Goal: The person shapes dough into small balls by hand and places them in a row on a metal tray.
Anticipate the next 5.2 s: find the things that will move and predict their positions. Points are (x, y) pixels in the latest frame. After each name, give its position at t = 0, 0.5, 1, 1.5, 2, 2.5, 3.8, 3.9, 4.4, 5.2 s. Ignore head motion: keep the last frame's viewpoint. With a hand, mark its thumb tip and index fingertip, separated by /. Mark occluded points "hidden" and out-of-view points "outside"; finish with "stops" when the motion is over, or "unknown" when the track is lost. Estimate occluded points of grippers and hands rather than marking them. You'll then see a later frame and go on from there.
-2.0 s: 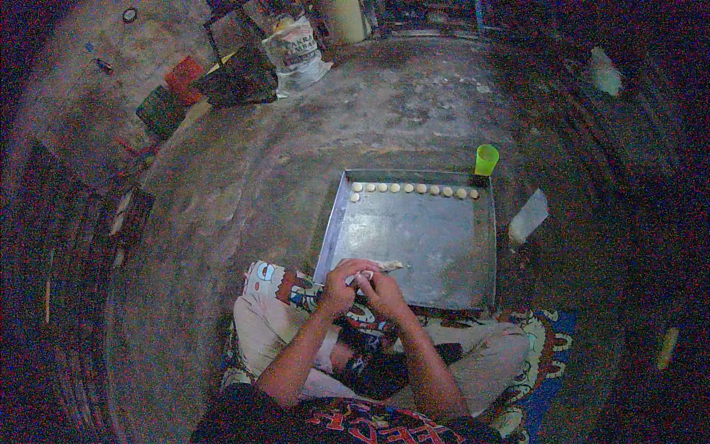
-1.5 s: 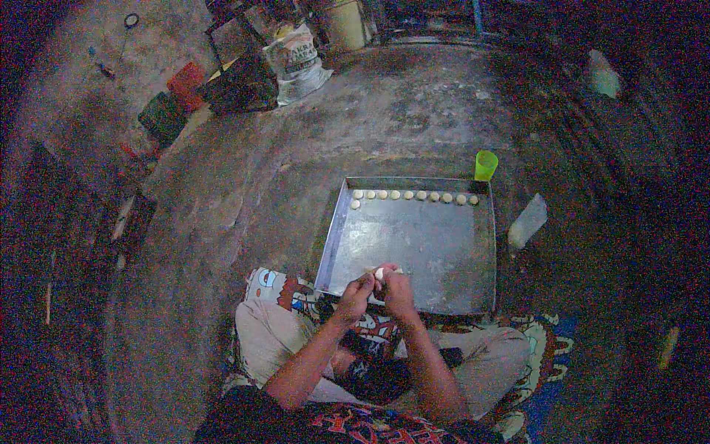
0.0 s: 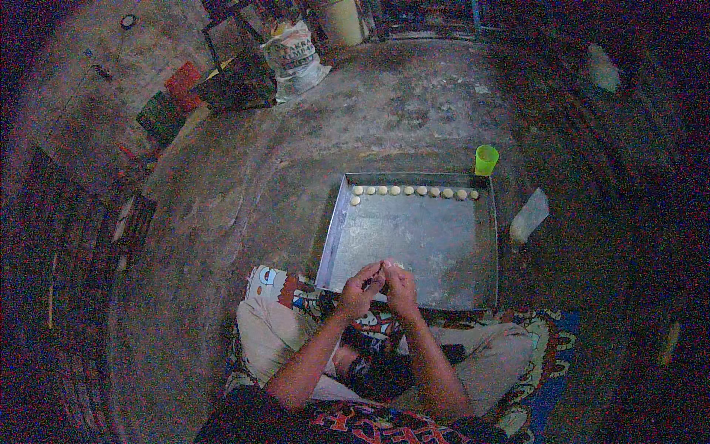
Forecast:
small piece of pale dough: (374, 266) (373, 270) (379, 270) (366, 275) (376, 278) hidden (385, 274) (384, 269) (397, 265) hidden
left hand: (380, 276)/(383, 266) (369, 266)/(377, 263) (380, 273)/(388, 265) (366, 278)/(369, 271) (377, 274)/(388, 262) (377, 275)/(380, 266) (383, 281)/(386, 266) (380, 274)/(385, 266) (392, 276)/(397, 265) (378, 281)/(379, 273)
right hand: (386, 266)/(378, 277) (381, 265)/(368, 280) (383, 268)/(374, 271) (368, 276)/(367, 277) (379, 272)/(376, 282) (386, 267)/(376, 281) (388, 272)/(382, 280) (391, 272)/(382, 277) (398, 266)/(386, 275) (381, 275)/(377, 287)

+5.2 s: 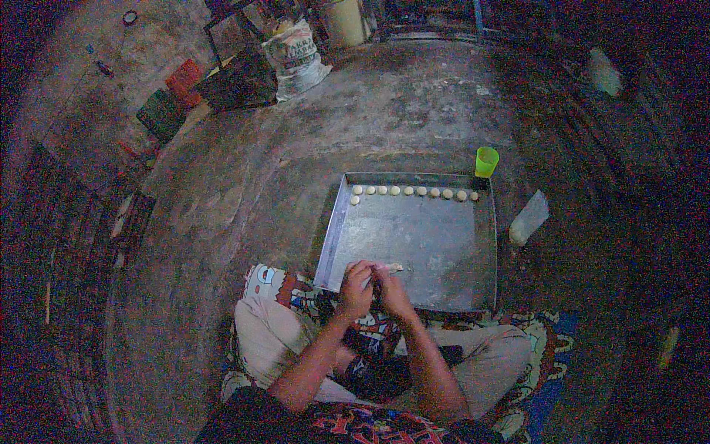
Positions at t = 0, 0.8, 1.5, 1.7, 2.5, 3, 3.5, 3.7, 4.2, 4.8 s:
right hand: (377, 270)/(373, 283) (374, 266)/(371, 263) (374, 267)/(357, 280) (383, 263)/(365, 269) (388, 260)/(376, 268) (379, 266)/(375, 276) (378, 261)/(377, 271) (374, 262)/(375, 272) (372, 266)/(378, 272) (367, 269)/(370, 279)

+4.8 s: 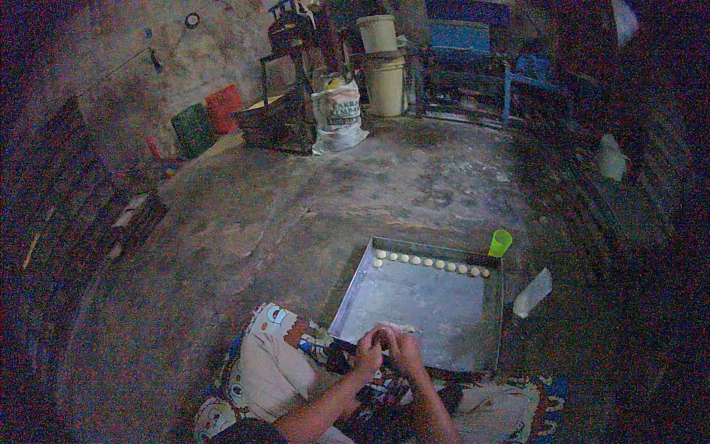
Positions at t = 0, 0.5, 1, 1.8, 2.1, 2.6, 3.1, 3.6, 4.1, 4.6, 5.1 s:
small piece of pale dough: (398, 332) (399, 333) (382, 323) (396, 331) (391, 337) (388, 341) (396, 335) (398, 344) (382, 350) (377, 354) (383, 347)
left hand: (385, 334)/(389, 330) (401, 343)/(401, 330) (383, 327)/(390, 325) (394, 340)/(396, 330) (389, 347)/(392, 334) (387, 345)/(391, 337) (394, 340)/(400, 335) (396, 343)/(401, 341) (380, 349)/(376, 347) (381, 358)/(376, 353) (382, 350)/(379, 350)
right hand: (391, 331)/(390, 337) (406, 324)/(397, 333) (388, 335)/(384, 330) (397, 333)/(391, 338) (392, 337)/(391, 345) (393, 340)/(389, 352) (398, 336)/(391, 346) (391, 343)/(392, 346) (375, 360)/(384, 344) stops

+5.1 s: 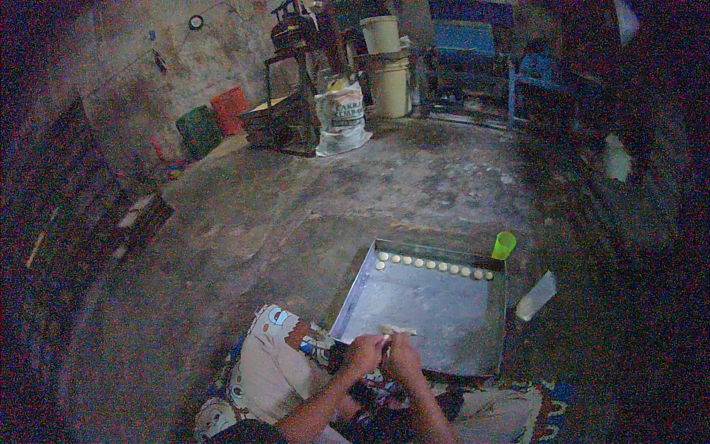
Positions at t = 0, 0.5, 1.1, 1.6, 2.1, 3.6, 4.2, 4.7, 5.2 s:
small piece of pale dough: (386, 339) (370, 359) (375, 345) (373, 348) (374, 343) (394, 355) (396, 348) (394, 347) (383, 338)
left hand: (385, 342)/(381, 343) (371, 359)/(369, 359) (373, 346)/(372, 344) (371, 348)/(369, 351) (372, 346)/(375, 344) (390, 358)/(397, 353) (396, 349)/(399, 347) (392, 345)/(398, 340) (382, 343)/(389, 334)
right hand: (383, 352)/(389, 340) (366, 367)/(379, 365) (373, 359)/(383, 351) (371, 360)/(376, 349) (375, 355)/(378, 340) (386, 361)/(392, 360) (390, 353)/(398, 350) (394, 342)/(401, 339) (383, 339)/(387, 344)

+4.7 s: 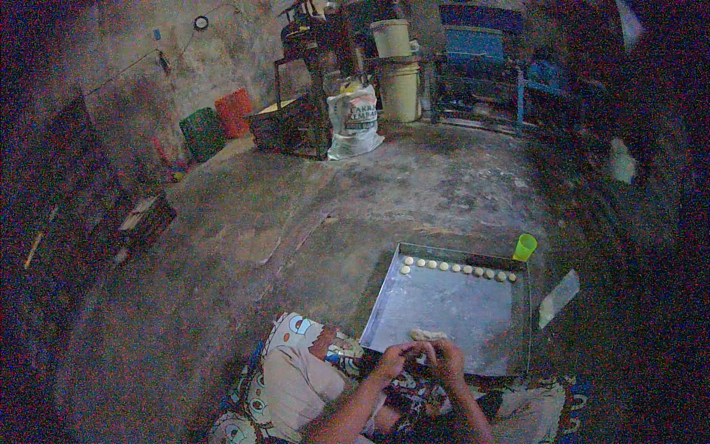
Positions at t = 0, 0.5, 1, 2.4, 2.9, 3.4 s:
small piece of pale dough: (423, 353) (414, 345) (421, 329) (470, 324) (457, 324) (469, 330)
left hand: (419, 351)/(423, 346) (411, 349)/(418, 341) (410, 335)/(410, 326) (466, 320)/(476, 316) (444, 321)/(453, 319) (467, 335)/(480, 328)
right hand: (425, 349)/(430, 345) (417, 346)/(417, 350) (421, 323)/(416, 327) (472, 321)/(464, 323) (464, 326)/(455, 322) (465, 330)/(458, 340)

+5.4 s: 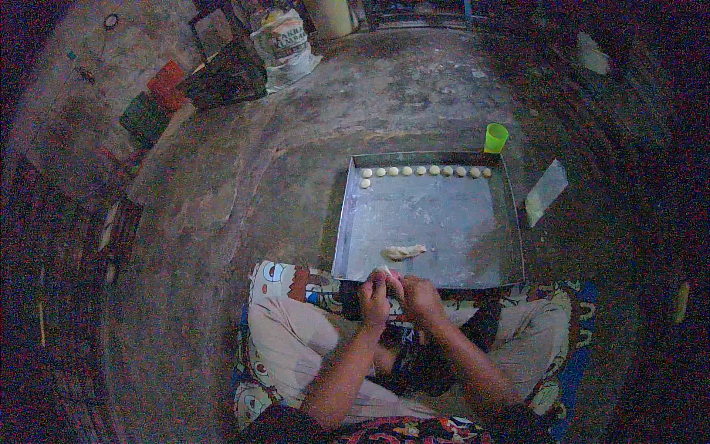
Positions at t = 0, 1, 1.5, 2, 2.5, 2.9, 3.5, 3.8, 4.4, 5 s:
small piece of pale dough: (384, 273) (402, 269) (397, 274) (403, 273) (390, 272) (395, 277) (404, 277) (398, 277) (400, 280) (412, 274)
left hand: (381, 273)/(394, 279) (396, 279)/(395, 276) (387, 275)/(397, 276) (392, 272)/(396, 273) (385, 270)/(387, 274) (389, 274)/(393, 279) (397, 272)/(408, 273) (394, 272)/(401, 272) (394, 274)/(408, 278) (404, 278)/(408, 272)
right hand: (393, 292)/(399, 284) (407, 269)/(405, 267) (399, 280)/(402, 270) (406, 276)/(407, 270) (401, 283)/(400, 281) (401, 290)/(402, 274) (406, 286)/(406, 269) (402, 290)/(399, 271) (403, 283)/(404, 272) (411, 276)/(414, 273)

